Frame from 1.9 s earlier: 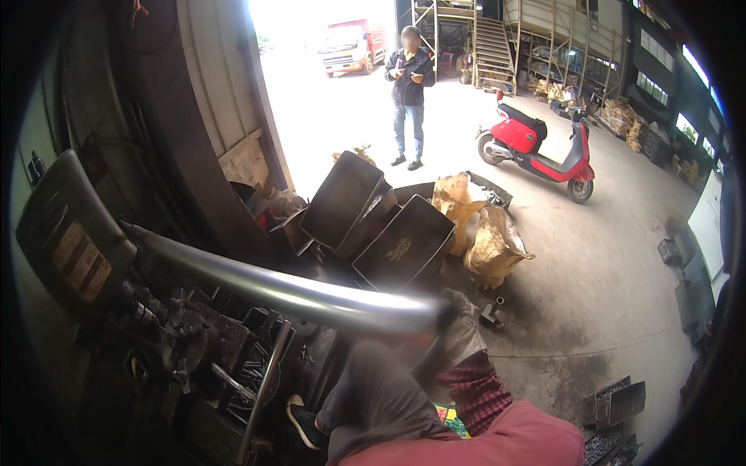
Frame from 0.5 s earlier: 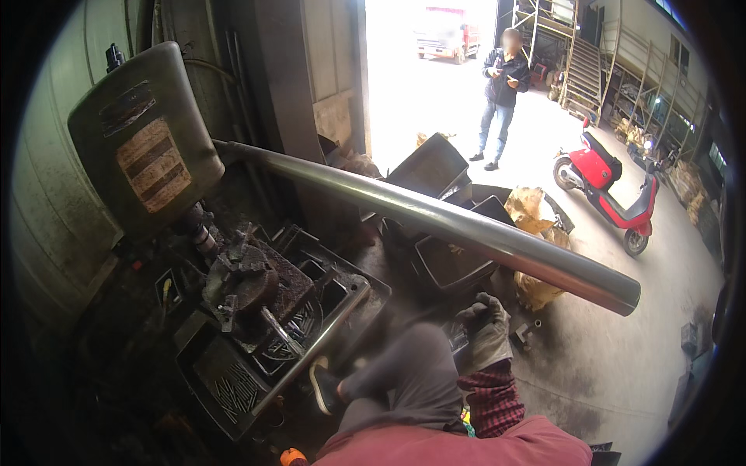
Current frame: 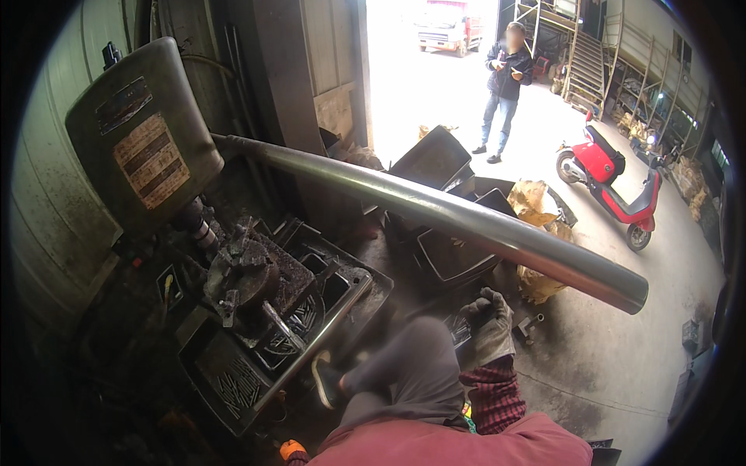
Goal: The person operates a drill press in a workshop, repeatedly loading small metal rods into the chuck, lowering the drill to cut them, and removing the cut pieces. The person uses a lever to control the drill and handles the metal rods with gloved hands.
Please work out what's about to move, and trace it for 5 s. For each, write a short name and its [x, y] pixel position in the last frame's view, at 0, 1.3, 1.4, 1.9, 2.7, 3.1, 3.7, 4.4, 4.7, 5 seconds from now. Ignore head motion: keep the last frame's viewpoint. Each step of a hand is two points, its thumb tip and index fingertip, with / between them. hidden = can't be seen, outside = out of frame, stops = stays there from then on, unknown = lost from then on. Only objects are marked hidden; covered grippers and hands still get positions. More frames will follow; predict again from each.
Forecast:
left hand: [289, 438]/[291, 440] [242, 402]/[226, 387] [285, 394]/[266, 372] [318, 369]/[304, 352] [239, 257]/[235, 258] [237, 257]/[233, 260] [235, 257]/[230, 260] [228, 258]/[227, 265] stops
right hand: [501, 292]/[490, 292] [443, 261]/[421, 264] [407, 254]/[382, 261] [309, 264]/[302, 292] [292, 385]/[284, 347] [325, 390]/[303, 374] [418, 358]/[412, 341] [349, 337]/[332, 349] [349, 314]/[348, 301] [281, 414]/[259, 395]

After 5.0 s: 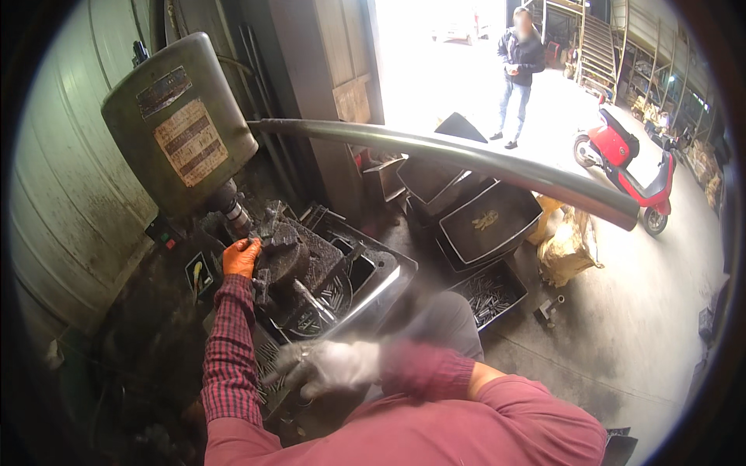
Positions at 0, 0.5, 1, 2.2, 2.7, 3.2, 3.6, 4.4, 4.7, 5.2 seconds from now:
steel T-handle chuck key: [340, 329] [329, 319] [329, 319] [323, 317] [329, 328] [335, 323] [316, 330] [347, 323] stops
small wooden-handled oil brush: [196, 277] [196, 277] [196, 277] [196, 277] [196, 277] [196, 277] [196, 277] [199, 284] [194, 281] [202, 299]
small metal rod: [254, 238] [211, 263] [232, 262] [254, 237] stops
left hand: [257, 240]/[257, 247] [205, 258]/[210, 256] [230, 252]/[229, 256] [269, 236]/[262, 237] [271, 237]/[260, 235] [271, 237]/[261, 236] [273, 238]/[265, 238] [201, 292]/[191, 289] [188, 284]/[186, 286] [195, 305]/[197, 304]
right hand: [311, 384]/[289, 367] [424, 328]/[410, 326] [445, 320]/[435, 317] [335, 375]/[310, 338] [315, 369]/[302, 346] [300, 364]/[302, 348] [326, 295]/[316, 273] [369, 265]/[386, 268] stops

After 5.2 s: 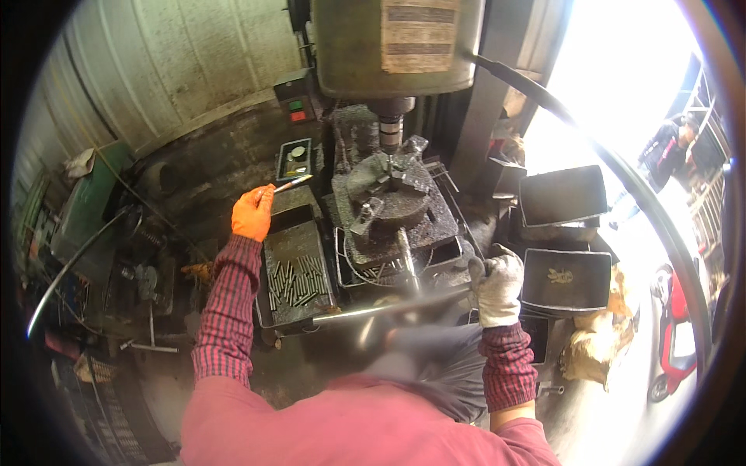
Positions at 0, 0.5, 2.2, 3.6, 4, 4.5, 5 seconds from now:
long steel drill press feed lever: [632, 184] [632, 184] [595, 229] [560, 180] [557, 187] [576, 240] [571, 252]
small wooden-handled oil brush: [286, 186] [336, 162] [287, 166] stops
left hand: [275, 188]/[277, 187] [316, 168]/[319, 165] [291, 337]/[286, 334] [311, 291]/[301, 289] [305, 294]/[297, 294] [281, 293]/[279, 294] [277, 280]/[277, 274]
right hand: [476, 261]/[486, 271] [474, 261]/[484, 271] [661, 391]/[654, 383] [642, 447]/[622, 446] [635, 444]/[614, 446] [620, 452]/[605, 446] [627, 366]/[610, 381]

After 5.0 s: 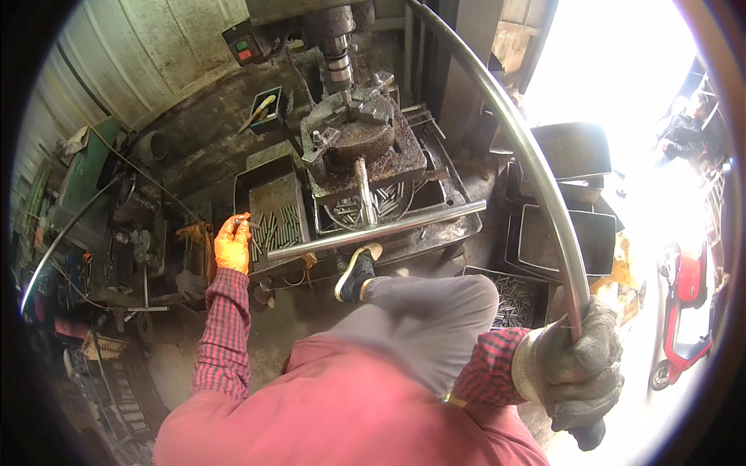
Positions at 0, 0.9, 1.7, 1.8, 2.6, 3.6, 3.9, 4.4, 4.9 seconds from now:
long steel drill press feed lever: [530, 151] [537, 124] [536, 131] [534, 129] [550, 120] [555, 94] [558, 85] [570, 73] [602, 68]
small metal rod: [248, 224] [275, 214] [275, 209] [274, 210] [276, 207] [278, 210] [280, 212] [285, 214] [289, 214]
left hand: [247, 222]/[247, 217] [281, 211]/[281, 202] [280, 209]/[279, 201] [280, 208]/[279, 201] [283, 207]/[281, 200] [284, 209]/[283, 202] [286, 211]/[286, 203] [290, 212]/[290, 206] [294, 212]/[294, 206]
right hand: [628, 333]/[606, 351] [655, 298]/[623, 346] [658, 320]/[619, 350] [657, 314]/[618, 346] [671, 314]/[634, 351] [704, 286]/[669, 338] [719, 279]/[682, 337] unknown

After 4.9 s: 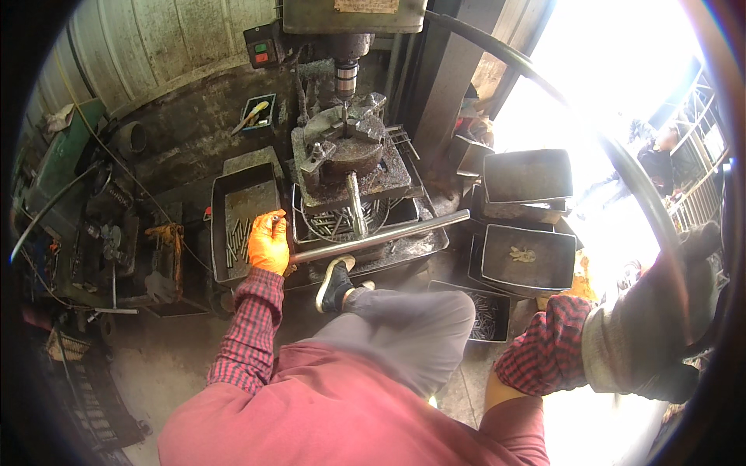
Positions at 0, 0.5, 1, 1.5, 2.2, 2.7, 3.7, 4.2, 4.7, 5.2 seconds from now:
long steel drill press feed lever: [589, 126] [607, 124] stops
steel T-handle chuck key: [367, 240] [371, 241] [371, 241] [363, 243] [359, 226] [360, 248] [363, 233] [365, 246] [363, 243] [361, 241]
small wooden-handled oil brush: [251, 116] [251, 116] [251, 116] [251, 116] [251, 116] [251, 116] [251, 116] [249, 119] [250, 125] [254, 134]
small metal rod: [276, 221] [282, 222] [318, 239] [236, 175] [344, 111] stops
left hand: [281, 220]/[282, 214] [289, 224]/[289, 220] [320, 243]/[319, 240] [234, 175]/[235, 169] [343, 118]/[339, 118] [351, 121]/[341, 116] [309, 113]/[303, 106] [241, 131]/[234, 125] [241, 128]/[238, 125] [227, 151]/[231, 144]
right hand: [699, 285]/[713, 293] [488, 204]/[463, 199] [445, 144]/[415, 163] [343, 267]/[360, 238] [331, 280]/[323, 236] [362, 245]/[365, 217] [403, 236]/[402, 205] [402, 209]/[425, 214] [404, 205]/[430, 214] [403, 203]/[423, 216]

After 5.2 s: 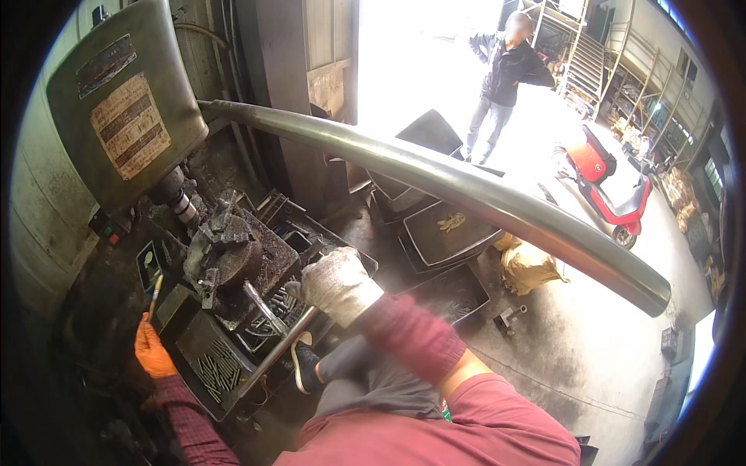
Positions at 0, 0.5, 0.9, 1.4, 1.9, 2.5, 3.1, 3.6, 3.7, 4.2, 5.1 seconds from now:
long steel drill press feed lever: [449, 175] [449, 175] [449, 175] [449, 175] [449, 175] [401, 138] [387, 156] [382, 167] [381, 170] [376, 173] [372, 178]
small wooden-handled oil brush: [154, 298] [194, 263] [171, 256] [144, 272] [143, 278] stops
left hand: [147, 321]/[146, 311] [189, 282]/[190, 272] [168, 271]/[168, 266] [149, 277]/[141, 275] [213, 388]/[197, 386] [256, 420]/[245, 419] [267, 442]/[261, 445] [270, 447]/[266, 451] stops
right hand: [296, 287]/[322, 283] [297, 286]/[326, 279] [301, 285]/[327, 277] [302, 283]/[332, 277] [562, 247]/[501, 157] [557, 206]/[600, 238] [540, 234]/[542, 275] [512, 247]/[538, 271] [505, 254]/[539, 278] [527, 265]/[530, 291] [502, 268]/[518, 295]

